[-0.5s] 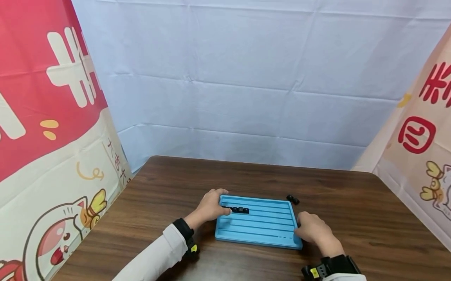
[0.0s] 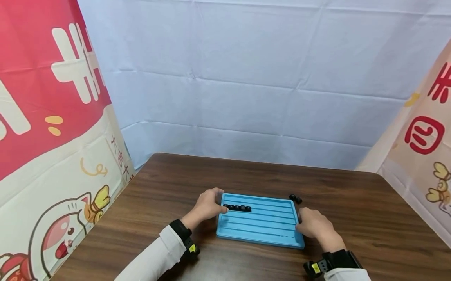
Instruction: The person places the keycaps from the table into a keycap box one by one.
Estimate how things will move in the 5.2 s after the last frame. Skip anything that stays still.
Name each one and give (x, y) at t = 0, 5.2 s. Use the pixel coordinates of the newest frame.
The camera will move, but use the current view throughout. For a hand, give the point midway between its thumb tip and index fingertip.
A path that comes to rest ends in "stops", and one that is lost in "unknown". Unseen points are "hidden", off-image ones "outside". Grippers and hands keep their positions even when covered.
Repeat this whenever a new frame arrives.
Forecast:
left hand: (231, 201) (226, 221)
right hand: (305, 226) (319, 222)

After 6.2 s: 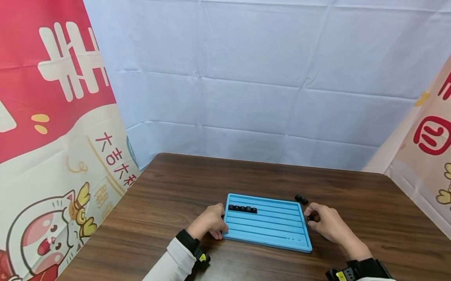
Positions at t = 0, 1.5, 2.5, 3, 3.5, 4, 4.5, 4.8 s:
black keycap: (311, 218) (298, 217) (292, 215) (281, 214) (270, 214) (262, 212) stops
right hand: (312, 220) (300, 219) (297, 217) (286, 216) (274, 215) (266, 213) (263, 212) (263, 212)

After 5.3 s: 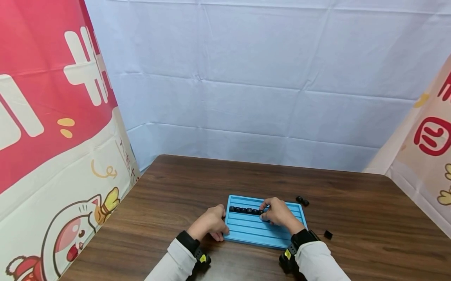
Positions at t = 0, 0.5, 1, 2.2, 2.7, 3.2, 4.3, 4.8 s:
right hand: (265, 214) (264, 213) (268, 212) (282, 203) (298, 196) (307, 197) (313, 205) unknown

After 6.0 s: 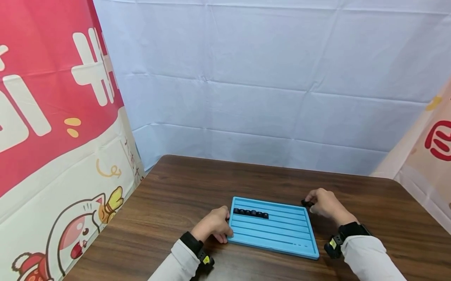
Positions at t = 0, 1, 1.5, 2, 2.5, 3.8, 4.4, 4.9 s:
black keycap: (309, 205) (302, 205) (296, 203) (294, 203) (290, 207) (272, 214) stops
right hand: (314, 207) (306, 208) (300, 204) (299, 204) (295, 210) (278, 215) stops

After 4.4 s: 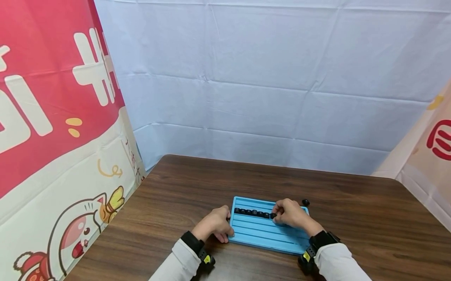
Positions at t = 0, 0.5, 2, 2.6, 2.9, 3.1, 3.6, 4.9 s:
right hand: (279, 217) (278, 219) (274, 210) (280, 214) (284, 214) (288, 214) (303, 215) (321, 228)

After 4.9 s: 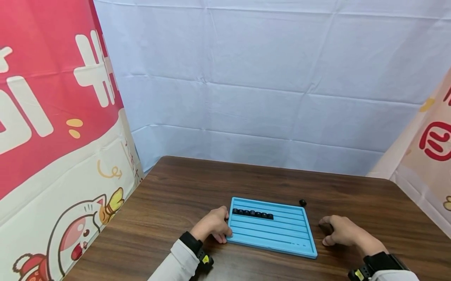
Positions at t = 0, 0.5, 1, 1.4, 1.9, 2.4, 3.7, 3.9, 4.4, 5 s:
black keycap: hidden hidden hidden (327, 238) (328, 230) (333, 223) (324, 224) (323, 223) (321, 223) (319, 223)
right hand: (325, 232) (329, 237) (331, 240) (331, 239) (331, 231) (335, 225) (325, 227) (324, 227) (322, 227) (318, 225)

